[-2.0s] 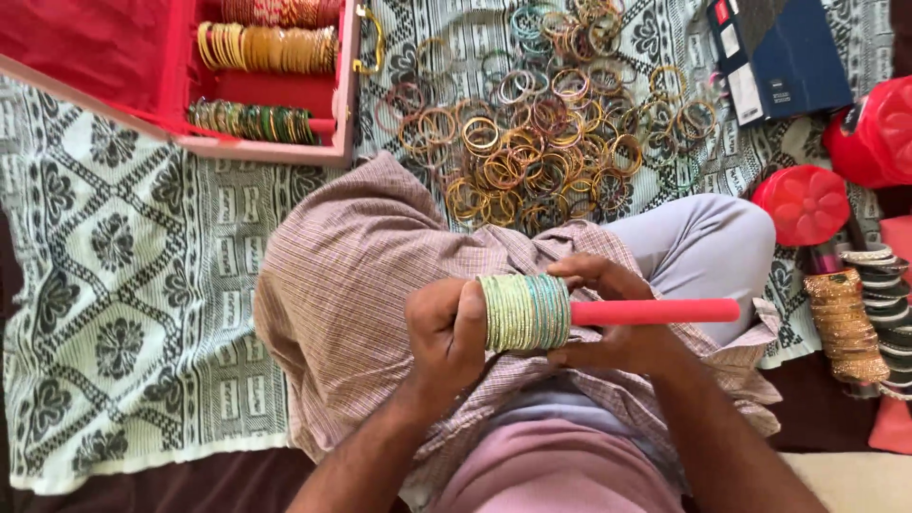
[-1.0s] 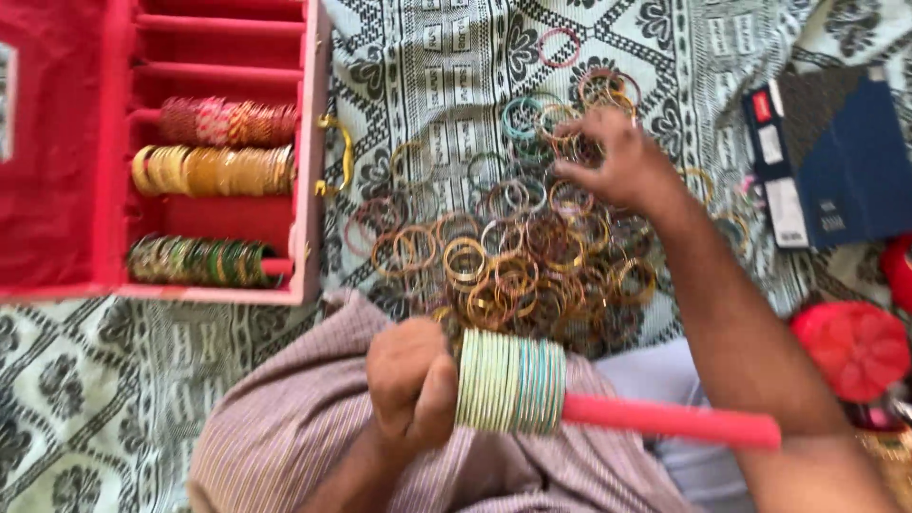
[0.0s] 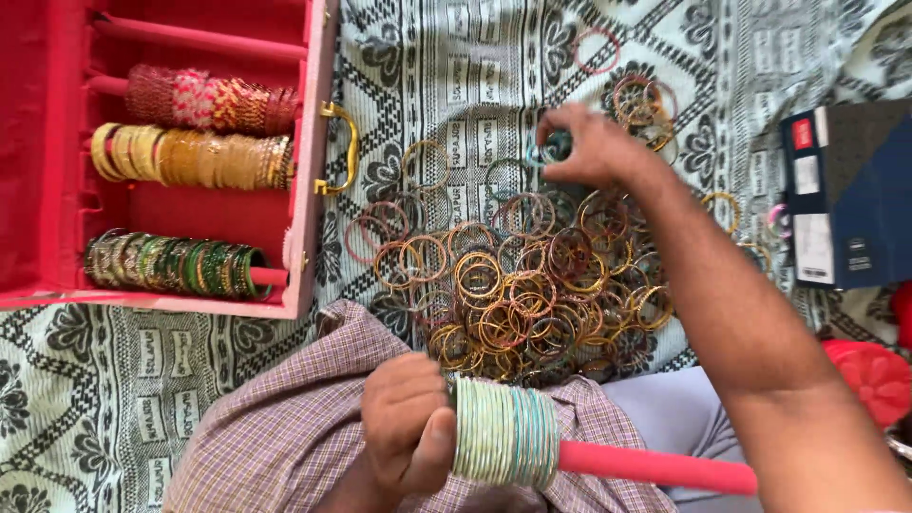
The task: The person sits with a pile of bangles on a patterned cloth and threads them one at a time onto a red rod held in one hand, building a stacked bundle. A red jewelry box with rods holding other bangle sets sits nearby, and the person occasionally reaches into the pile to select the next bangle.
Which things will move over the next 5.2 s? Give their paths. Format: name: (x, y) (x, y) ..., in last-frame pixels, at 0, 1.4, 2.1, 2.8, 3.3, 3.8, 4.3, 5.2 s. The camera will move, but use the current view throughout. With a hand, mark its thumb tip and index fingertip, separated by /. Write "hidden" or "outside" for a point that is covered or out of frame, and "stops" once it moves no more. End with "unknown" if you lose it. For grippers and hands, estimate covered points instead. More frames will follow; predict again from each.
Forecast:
red rod with stacked green and teal bangles: (570, 456) (525, 392) (496, 364) (518, 392) (540, 422) (580, 448) (595, 464) (590, 482)
light teal bangle: hidden hidden (625, 370) (699, 410) (692, 451) (595, 454) (581, 454) hidden
left hand: (453, 415)/(418, 434) (389, 387)/(391, 409) (349, 370)/(358, 397) (371, 387)/(379, 403) (407, 415)/(404, 428) (457, 411)/(447, 439) (477, 429)/(458, 449) (452, 458)/(434, 474)
right hand: (545, 174)/(541, 146) (582, 355)/(569, 300) (616, 399)/(622, 322) (685, 459)/(715, 368) (669, 499)/(704, 403) (586, 500)/(598, 408) (565, 501)/(576, 411) (593, 368)/(596, 346)

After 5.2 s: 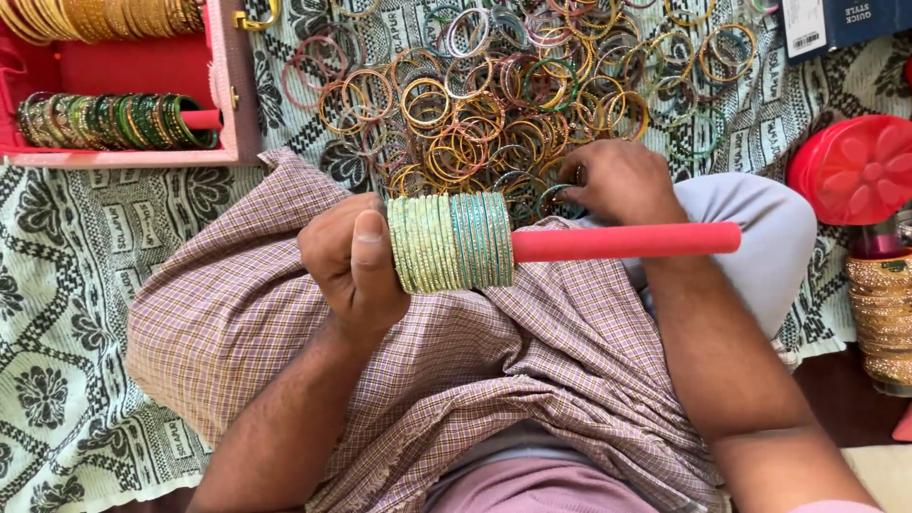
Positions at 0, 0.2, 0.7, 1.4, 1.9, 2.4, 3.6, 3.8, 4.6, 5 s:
red rod with stacked green and teal bangles: (530, 245) (522, 243) (519, 258) (494, 234) (481, 226) (512, 212) (538, 264) (525, 246) (514, 232) (518, 235)
light teal bangle: (566, 201) (564, 200) (574, 144) (642, 135) (767, 181) (590, 215) hidden hidden hidden hidden
left hand: (368, 222)/(368, 264) (358, 223)/(364, 265) (361, 229)/(364, 272) (339, 210)/(348, 250) (324, 204)/(346, 222) (352, 192)/(366, 237) (392, 237)/(385, 279) (374, 227)/(371, 269) (369, 213)/(372, 258) (367, 218)/(371, 262)
right hand: (564, 199)/(567, 177) (570, 199)/(580, 189) (576, 188)/(577, 114) (634, 177)/(663, 70) (725, 239)/(782, 117) (581, 268)/(588, 157) (575, 165)/(572, 143) (554, 221)/(530, 149) (501, 286)/(482, 180) (498, 282)/(493, 177)

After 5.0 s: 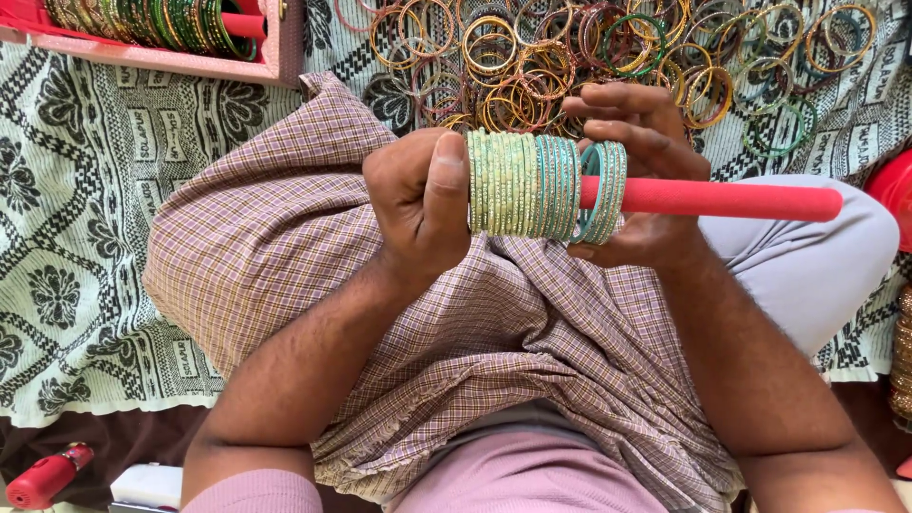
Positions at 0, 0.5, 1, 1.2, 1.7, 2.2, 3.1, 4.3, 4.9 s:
red rod with stacked green and teal bangles: (606, 194) (601, 181) (599, 187) (602, 188) (601, 185) (594, 183) (598, 185) (605, 160) (545, 97)
left hand: (444, 149)/(432, 202) (434, 142)/(426, 199) (444, 146)/(442, 200) (450, 140)/(448, 196) (441, 141)/(432, 198) (434, 144)/(432, 200) (450, 140)/(451, 192) (448, 117)/(457, 170) (332, 73)/(365, 141)
right hand: (567, 244)/(589, 124) (619, 229)/(650, 99) (555, 256)/(568, 107) (546, 247)/(558, 122) (546, 236)/(553, 150) (557, 253)/(590, 78) (536, 238)/(558, 123) (617, 246)/(622, 43) (591, 156)/(617, 148)

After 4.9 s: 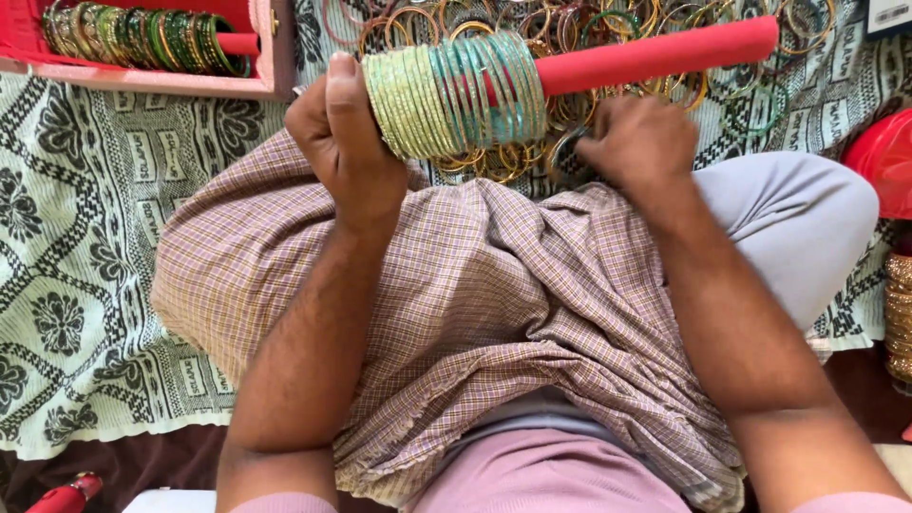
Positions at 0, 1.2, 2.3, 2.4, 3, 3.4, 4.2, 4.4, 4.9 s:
red rod with stacked green and teal bangles: (527, 80) (499, 78) (480, 59) (486, 71) (587, 224) (548, 178) (598, 204) (607, 214) (599, 236)
pale metallic bangle: hidden hidden hidden hidden (541, 98) (600, 52) hidden hidden hidden
left hand: (331, 69)/(364, 134) (324, 67)/(328, 70) (294, 47)/(327, 107) (306, 52)/(337, 115) (479, 148)/(452, 193) (413, 120)/(407, 173) (480, 132)/(464, 183) (501, 143)/(476, 189) (518, 163)/(487, 203)
right hand: (580, 147)/(605, 137) (644, 122)/(642, 95) (626, 98)/(613, 90) (605, 83)/(594, 69) (555, 132)/(557, 123) (613, 94)/(613, 86) (600, 49)/(612, 31) outside (607, 79)/(608, 66)

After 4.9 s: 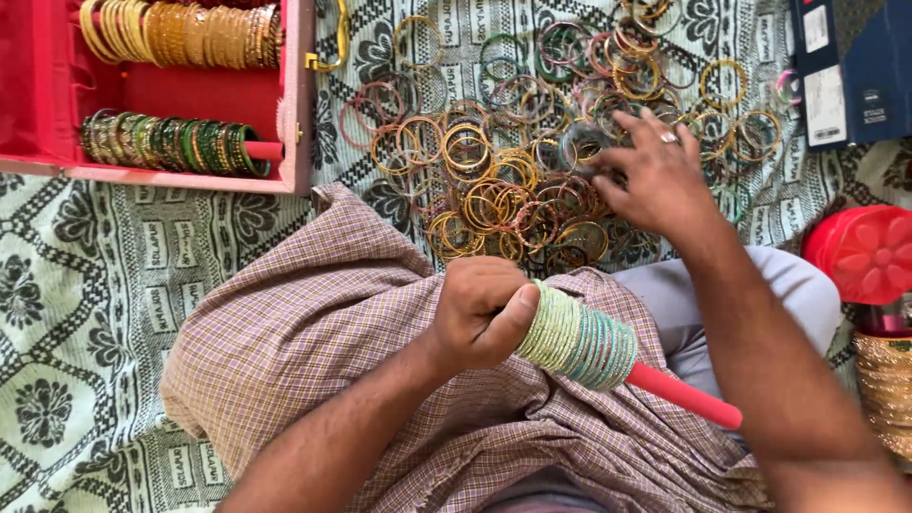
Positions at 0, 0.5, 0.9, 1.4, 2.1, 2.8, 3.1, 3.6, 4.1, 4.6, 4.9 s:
red rod with stacked green and teal bangles: (606, 361) (608, 332) (605, 348) (607, 355) (604, 351) (562, 237) (483, 174) (512, 190) (570, 234) (584, 236) (581, 235)
dark teal studded bangle: hidden hidden hidden hidden (609, 183) (621, 162) (700, 169) (705, 194) (592, 231) (573, 236) (568, 234)
left hand: (529, 289)/(498, 319) (518, 268)/(488, 303) (535, 287)/(499, 310) (537, 288)/(503, 317) (529, 287)/(494, 314) (428, 195)/(433, 242) (324, 151)/(345, 187) (387, 162)/(403, 192) (447, 200)/(452, 246) (461, 206)/(458, 255) (455, 206)/(455, 256)
right hand: (596, 183)/(596, 169) (600, 227)/(576, 221) (640, 196)/(621, 192) (584, 208)/(581, 183) (603, 211)/(613, 198) (630, 201)/(619, 133) (688, 214)/(724, 99) (679, 248)/(711, 134) (586, 280)/(593, 184) (562, 281)/(565, 191) (574, 303)/(571, 178)

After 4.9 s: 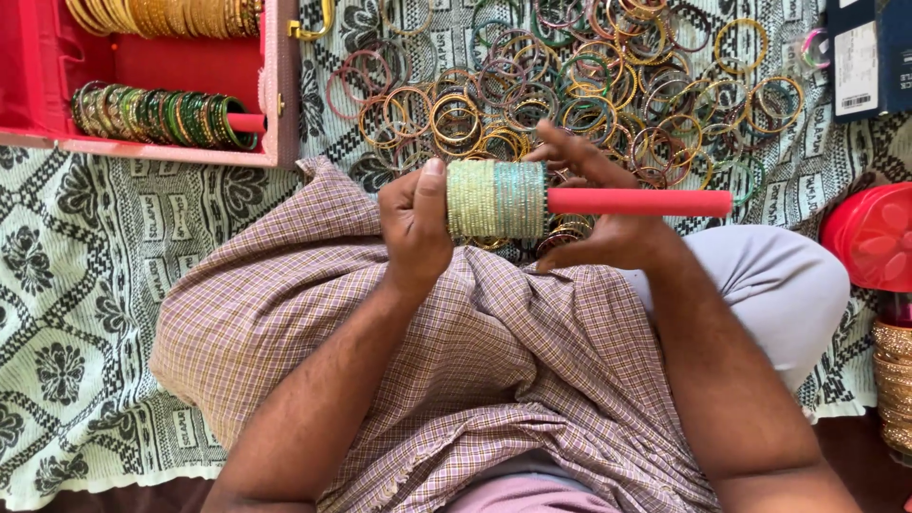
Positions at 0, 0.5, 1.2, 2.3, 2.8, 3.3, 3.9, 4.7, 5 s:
red rod with stacked green and teal bangles: (559, 201) (488, 156) (498, 161) (444, 136) (353, 105) (389, 91) (484, 150) (531, 187) (465, 148)
dark teal studded bangle: (546, 200) (476, 158) (485, 165) hidden hidden hidden hidden hidden hidden
dark teal studded bangle: hidden hidden hidden (632, 112) (618, 98) (660, 124) (657, 158) (523, 189) (454, 154)
left hand: (429, 170)/(432, 223) (341, 139)/(352, 197) (343, 141)/(355, 198) (303, 129)/(321, 162) (230, 127)/(220, 126) (248, 96)/(244, 101) (342, 124)/(363, 151) (400, 154)/(415, 201) (317, 123)/(340, 176)
right hand: (549, 270)/(546, 139) (611, 186)/(625, 178) (529, 230)/(546, 201) (616, 112)/(624, 104) (610, 112)/(614, 112) (653, 175)/(688, 72) (635, 211)/(665, 104) (529, 253)/(529, 128) (593, 166)/(624, 144)

